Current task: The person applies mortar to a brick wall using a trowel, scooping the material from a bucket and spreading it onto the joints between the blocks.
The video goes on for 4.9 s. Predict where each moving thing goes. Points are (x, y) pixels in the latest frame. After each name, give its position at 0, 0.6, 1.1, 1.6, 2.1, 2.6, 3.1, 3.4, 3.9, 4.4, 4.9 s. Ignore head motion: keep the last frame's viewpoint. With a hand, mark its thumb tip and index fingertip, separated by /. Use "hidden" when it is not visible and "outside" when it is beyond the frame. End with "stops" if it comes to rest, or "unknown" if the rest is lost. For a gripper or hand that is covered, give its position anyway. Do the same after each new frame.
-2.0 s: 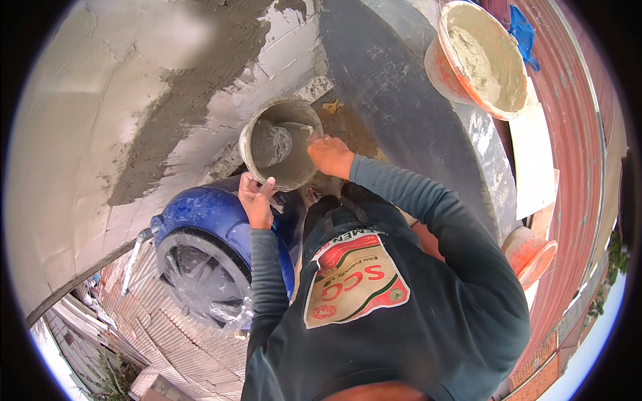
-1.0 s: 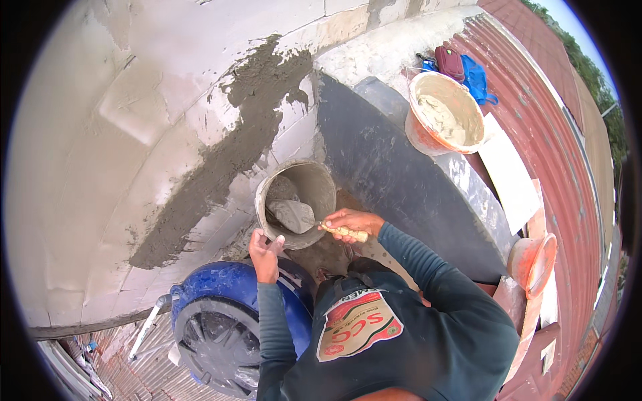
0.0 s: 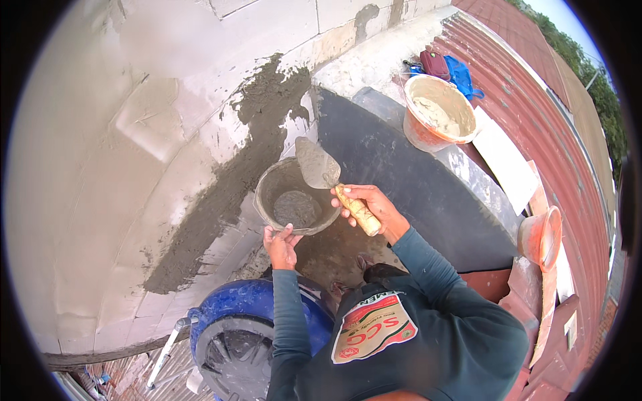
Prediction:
small mortar-coated white bucket: (297, 196) (274, 222) (270, 204) (276, 242) (271, 236) (259, 225) (267, 224) (276, 238) (260, 229) (263, 226) (268, 247)
wooden-handled trowel: (327, 178) (268, 85) (312, 131) (294, 132) (284, 108) (249, 125) (307, 120) (301, 106) (249, 125) (292, 132) (224, 127)
left hand: (290, 226)/(278, 225) (278, 246)/(267, 245) (265, 235)/(251, 234) (275, 276)/(263, 276) (271, 269)/(258, 269) (258, 250)/(247, 251) (266, 256)/(254, 257) (274, 271)/(262, 273) (262, 257)/(251, 258) (264, 257)/(252, 259) (272, 274)/(262, 276)
right hand: (347, 190)/(333, 191) (239, 117)/(260, 102) (306, 158)/(312, 157) (282, 134)/(275, 141) (267, 113)/(261, 123) (240, 145)/(233, 153) (301, 138)/(301, 144) (285, 114)/(283, 121) (244, 149)/(239, 152) (298, 145)/(291, 153) (232, 137)/(226, 153)

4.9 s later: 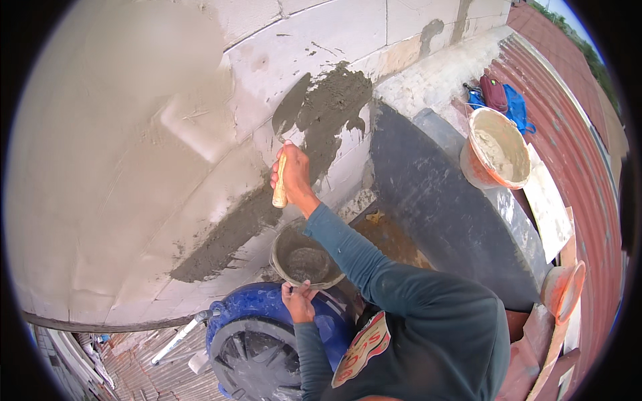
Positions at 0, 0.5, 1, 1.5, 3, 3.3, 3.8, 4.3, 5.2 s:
small mortar-coated white bucket: (306, 256) (315, 246) (314, 236) (308, 254) (328, 217) (340, 215) (335, 224) (340, 233) (352, 226)
wooden-handled trowel: (281, 130) (333, 142) (297, 125) (319, 168) (319, 168) (358, 199) (354, 211) (363, 224) (372, 240)
left hand: (306, 283)/(295, 283) (309, 278)/(298, 276) (310, 268)/(300, 267) (307, 280)/(298, 277) (321, 244)/(309, 242) (335, 245)/(324, 242) (335, 257)/(323, 251) (332, 270)/(321, 259) (343, 259)/(332, 255)
right hand: (288, 142)/(280, 158) (331, 151)/(323, 159) (300, 141)/(299, 153) (317, 175)/(308, 182) (337, 184)/(336, 189) (375, 215)/(375, 211) (366, 235)/(368, 233) (374, 225)/(381, 229) (382, 241)/(381, 250)

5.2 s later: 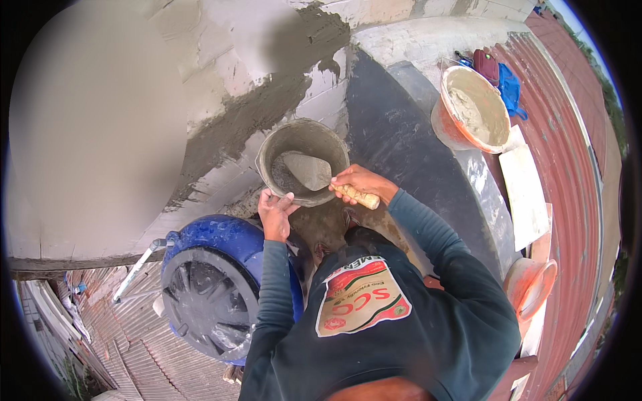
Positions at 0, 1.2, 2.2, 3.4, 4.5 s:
small mortar-coated white bucket: (303, 162) (274, 181) (272, 167) (284, 144) (266, 169)
wooden-handled trowel: (322, 178) (333, 21) (324, 62) (304, 133) (286, 180)
left hand: (291, 195)/(280, 190) (267, 208)/(256, 204) (262, 199)/(251, 195) (276, 176)/(265, 171) (260, 205)/(248, 198)
right hand: (332, 181)/(331, 191) (300, 28)/(305, 36) (304, 60)/(299, 68) (312, 156)/(315, 154) (303, 181)/(301, 192)

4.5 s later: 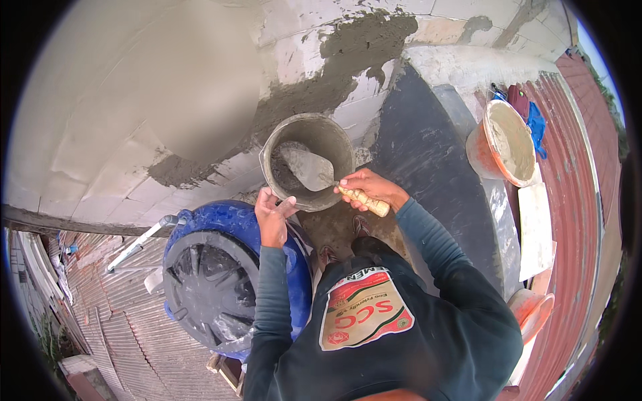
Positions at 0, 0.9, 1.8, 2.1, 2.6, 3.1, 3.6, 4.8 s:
small mortar-coated white bucket: (307, 162) (295, 165) (302, 140) (304, 144) (334, 130) (337, 136) (341, 134) (333, 146)
wooden-handled trowel: (325, 177) (421, 94) (354, 75) (355, 51) (390, 41) (382, 35) (345, 55) (373, 54)
left hand: (293, 198)/(282, 189) (280, 187)/(268, 184) (284, 167)/(271, 161) (287, 174)/(276, 169) (317, 161)/(309, 154) (322, 164)/(313, 159) (322, 161)/(313, 155) (318, 175)/(307, 169)
right hand: (342, 182)/(337, 192) (382, 94)/(379, 95) (350, 105)/(358, 96) (353, 72)/(358, 64) (397, 57)/(400, 48) (397, 52)/(394, 49) (359, 77)/(358, 69) (382, 73)/(377, 72)

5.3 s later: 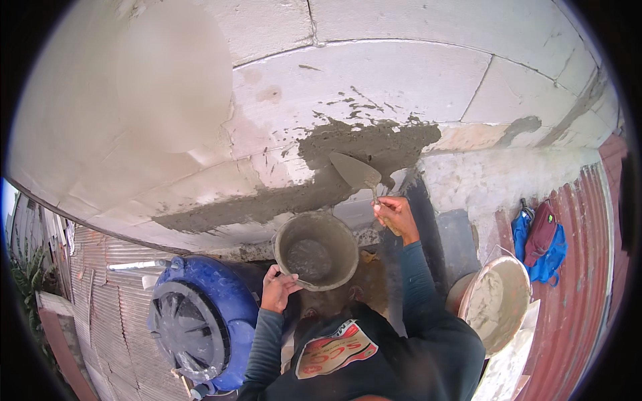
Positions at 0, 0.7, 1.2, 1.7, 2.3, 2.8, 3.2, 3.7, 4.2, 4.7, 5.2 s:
small mortar-coated white bucket: (316, 251) (307, 257) (302, 259) (310, 253) (312, 256) (334, 243) (327, 242) (295, 266) (295, 271) (281, 269) (291, 267)
wooden-handled trowel: (370, 182) (378, 158) (348, 162) (412, 150) (397, 158) (395, 199) (386, 217) (376, 232) (316, 262) (303, 273) (343, 261)
left hand: (293, 277)/(284, 269) (283, 280)/(277, 271) (277, 283)/(271, 274) (284, 280)/(276, 271) (287, 281)/(279, 273) (304, 265)/(296, 256) (298, 265)/(290, 256) (273, 291)/(266, 284) (276, 293)/(268, 283) (267, 294)/(261, 284) (268, 293)/(260, 283)
right hand: (374, 205)/(371, 203) (390, 187)/(389, 180) (362, 186)/(357, 190) (411, 178)/(404, 175) (392, 185)/(399, 175) (393, 223)/(400, 213) (382, 245)/(387, 243) (365, 250)/(360, 253) (315, 293)/(320, 289) (310, 300)/(314, 297) (333, 292)/(342, 289)

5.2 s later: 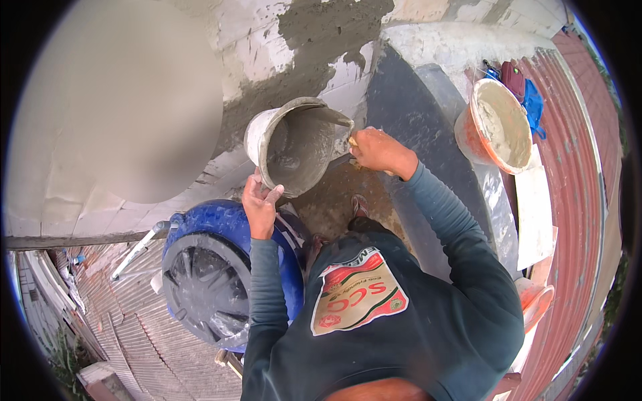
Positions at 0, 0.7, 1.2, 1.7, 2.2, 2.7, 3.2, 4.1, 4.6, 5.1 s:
small mortar-coated white bucket: (297, 146) (313, 141) (301, 139) (301, 144) (282, 172) (265, 145) (270, 163) (265, 175) (257, 153) (280, 141)
wooden-handled trowel: (345, 124) (336, 157) (314, 160) (340, 123) (460, 60) (295, 65) (364, 24) (329, 33) (287, 28) (317, 136)
left hand: (283, 187)/(271, 177) (291, 187)/(281, 175) (286, 175)/(275, 169) (283, 173)/(273, 168) (269, 201)/(258, 194) (254, 172)/(244, 167) (254, 197)/(243, 191) (254, 206)/(242, 203) (251, 181)/(238, 179) (267, 173)/(254, 167)
right hand: (347, 159)/(354, 155) (353, 159)/(349, 166) (335, 165)/(325, 171) (362, 138)/(343, 137) (423, 46)/(427, 50) (286, 102)/(300, 84) (336, 24)/(335, 35) (301, 38)/(296, 49) (264, 34)/(255, 42) (322, 164)/(328, 158)

